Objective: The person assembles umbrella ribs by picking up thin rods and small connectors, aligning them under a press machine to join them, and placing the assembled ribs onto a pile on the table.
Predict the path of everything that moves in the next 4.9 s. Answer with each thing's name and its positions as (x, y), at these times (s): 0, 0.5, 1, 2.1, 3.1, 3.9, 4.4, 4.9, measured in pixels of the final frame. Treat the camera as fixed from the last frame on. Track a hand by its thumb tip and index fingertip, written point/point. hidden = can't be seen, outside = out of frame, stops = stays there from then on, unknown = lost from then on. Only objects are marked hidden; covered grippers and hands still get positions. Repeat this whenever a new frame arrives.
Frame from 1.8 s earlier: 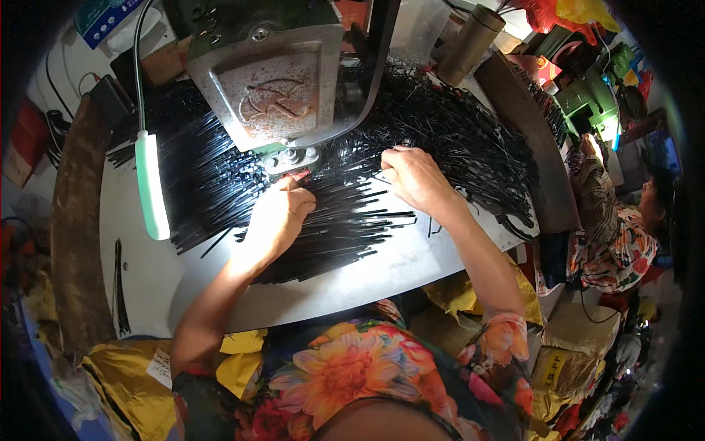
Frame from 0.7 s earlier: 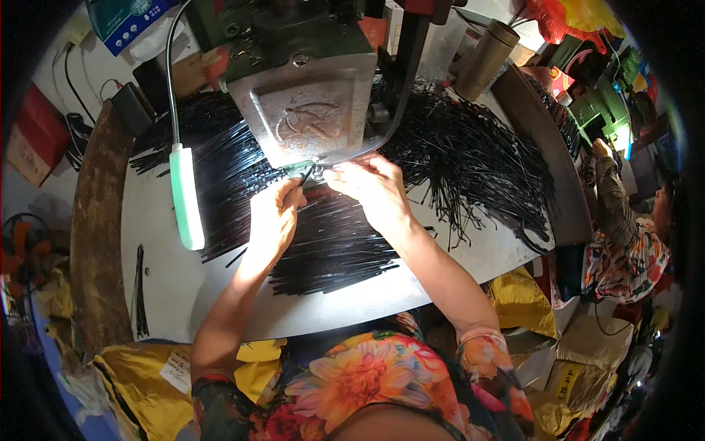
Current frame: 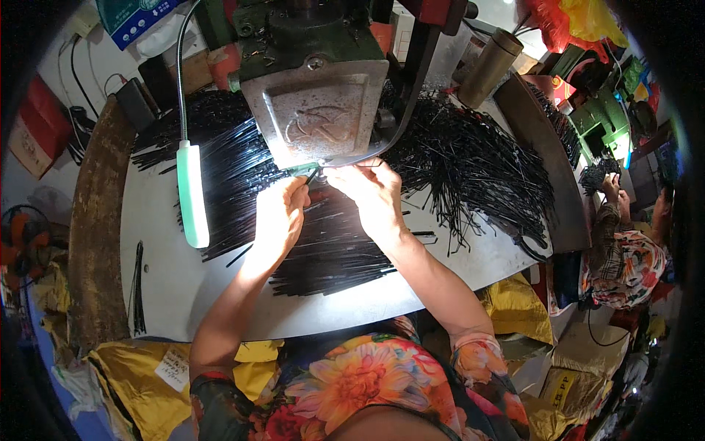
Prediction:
black folding umbrella rib: (305, 183) (306, 183) (310, 178) (380, 233) (297, 183) (305, 173) (309, 219) (325, 184)
left hand: (305, 187)/(307, 180) (305, 186)/(308, 179) (306, 184)/(309, 178) (369, 239)/(371, 241) (296, 197)/(297, 176) (290, 196)/(294, 179) (312, 230)/(309, 243) (334, 234)/(317, 191)
right hand: (348, 169)/(347, 163) (347, 169)/(348, 162) (349, 165)/(349, 161) (386, 209)/(386, 207) (335, 178)/(342, 194) (333, 177)/(340, 194) (320, 188)/(324, 199) (363, 161)/(355, 162)

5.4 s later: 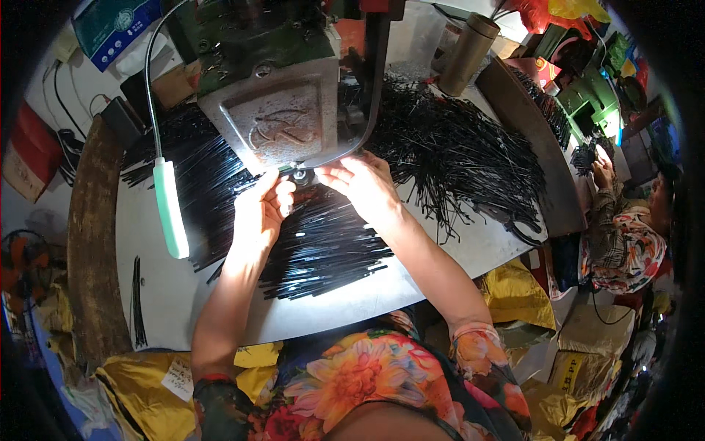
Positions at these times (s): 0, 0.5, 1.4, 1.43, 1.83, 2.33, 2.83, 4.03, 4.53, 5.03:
black folding umbrella rib: (295, 171) (298, 177) (284, 238) (283, 240) (281, 249) (280, 247) (282, 244) (291, 247) (245, 251) (160, 295)
thin black wire rod: hidden hidden hidden hidden (366, 220) (364, 224) (364, 225) (322, 247) (263, 252) hidden
left hand: (269, 171)/(280, 175) (267, 176)/(280, 179) (288, 202)/(292, 199) (290, 203)/(293, 203) (290, 207)/(290, 202) (294, 205)/(293, 197) (295, 207)/(295, 203) (297, 198)/(297, 202) (255, 208)/(255, 213) (264, 237)/(265, 231)
right hand: (347, 152)/(334, 155) (343, 157)/(334, 167) (408, 174)/(400, 162) (394, 177)/(385, 166) (319, 181)/(316, 186) (316, 177)/(326, 193) (317, 178)/(323, 192) (305, 178)/(306, 189) (373, 169)/(370, 170) (378, 174)/(368, 164)

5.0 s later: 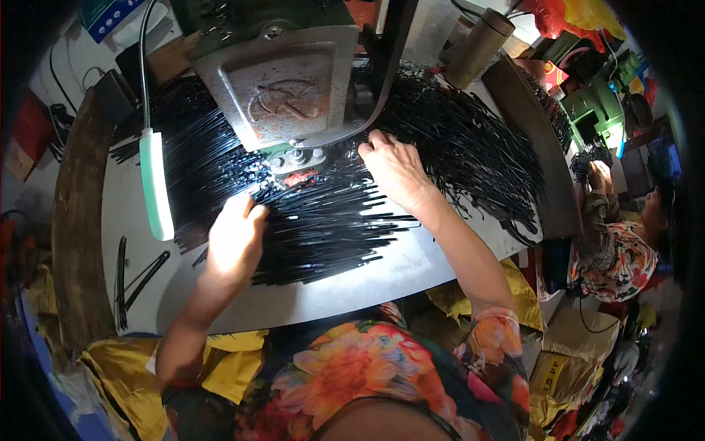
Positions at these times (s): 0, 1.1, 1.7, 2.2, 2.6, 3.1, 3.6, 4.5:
black folding umbrella rib: hidden (275, 197) (267, 177) (278, 169) (281, 167) (280, 162) stops
left hand: (255, 220)/(257, 214) (277, 204)/(277, 199) (268, 182)/(271, 168) (276, 176)/(279, 163) stops
right hand: (378, 160)/(369, 149) (366, 162)/(367, 156) (335, 168)/(335, 164) (315, 164)/(314, 172) (314, 163)/(313, 170) (311, 161)/(321, 170) (311, 162)/(323, 170) (311, 164)/(312, 171)

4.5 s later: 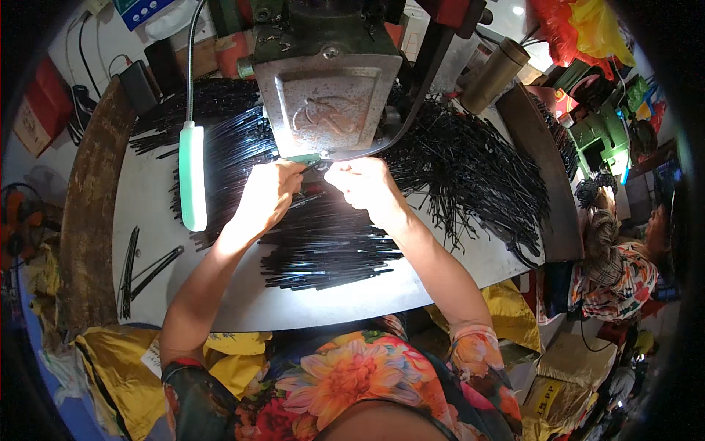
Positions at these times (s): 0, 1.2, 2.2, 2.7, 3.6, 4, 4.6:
black folding umbrella rib: (303, 169) (309, 183) (306, 166) (306, 166) (311, 165) (299, 214) (304, 210)
left hand: (296, 179)/(303, 168) (304, 202)/(307, 193) (295, 181)/(301, 165) (299, 182)/(302, 169) (289, 186)/(299, 165) (302, 224)/(302, 235) (307, 224)/(300, 220)
right hand: (333, 175)/(333, 182) (353, 181)/(350, 175) (361, 165)/(349, 161) (357, 166)/(345, 162) (365, 163)/(354, 162) (329, 200)/(331, 202) (333, 181)/(327, 185)

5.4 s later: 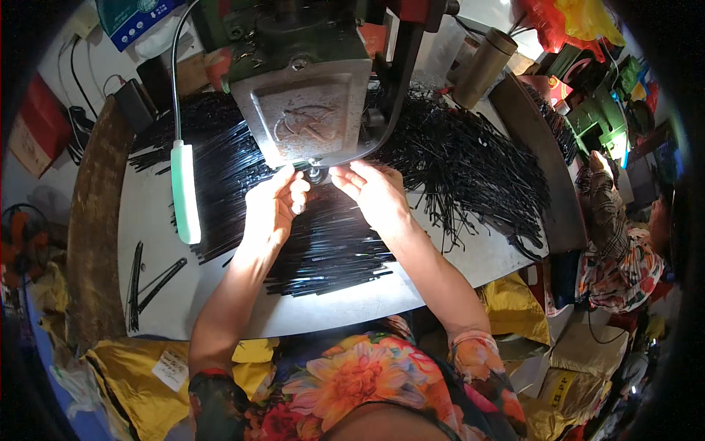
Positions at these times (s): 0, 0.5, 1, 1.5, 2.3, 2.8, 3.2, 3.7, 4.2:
black folding umbrella rib: (312, 168) (310, 169) (329, 176) (305, 216) (281, 239) (283, 237) (284, 236) (288, 240) (290, 242)
thin black wire rod: hidden hidden hidden hidden (367, 228) (367, 226) (365, 227) (352, 244) (344, 241)
left hand: (286, 168)/(297, 173) (291, 174)/(303, 178) (282, 177)/(294, 182) (275, 195)/(276, 196) (296, 210)/(297, 204) (299, 210)/(300, 196) (301, 209)/(301, 196) (300, 213)/(301, 216) (304, 206)/(307, 211)
right hand: (358, 162)/(347, 162) (356, 162)/(346, 164) (377, 169)/(376, 170) (360, 193)/(353, 187) (330, 178)/(332, 192) (327, 180)/(322, 185) (328, 181)/(321, 184) (328, 191)/(324, 196) (323, 184)/(320, 188)

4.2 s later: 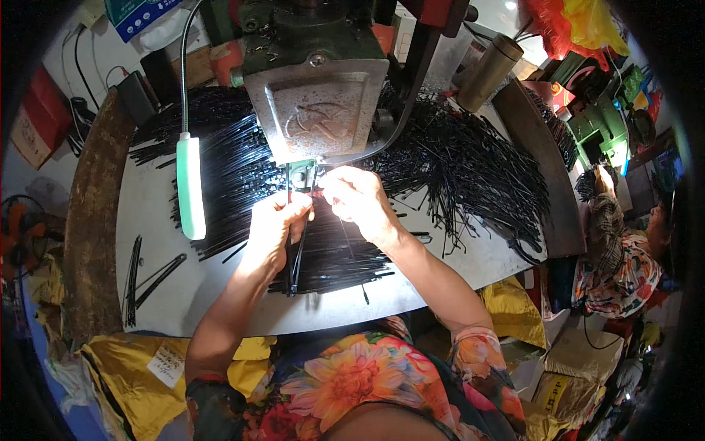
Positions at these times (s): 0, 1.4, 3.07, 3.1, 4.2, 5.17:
black folding umbrella rib: (295, 239) (305, 242) (148, 290) stops
thin black wire rod: (347, 240) (331, 246) hidden hidden hidden hidden
left hand: (307, 203)/(310, 209) (308, 197)/(310, 204) (288, 193)/(288, 185) (288, 192)/(290, 183) (294, 191)/(296, 181) (291, 189)/(295, 180)
right hand: (328, 182)/(324, 186) (321, 181)/(318, 192) (339, 186)/(338, 192) (339, 182)/(338, 187) (350, 165)/(346, 162) (346, 164)/(344, 161)

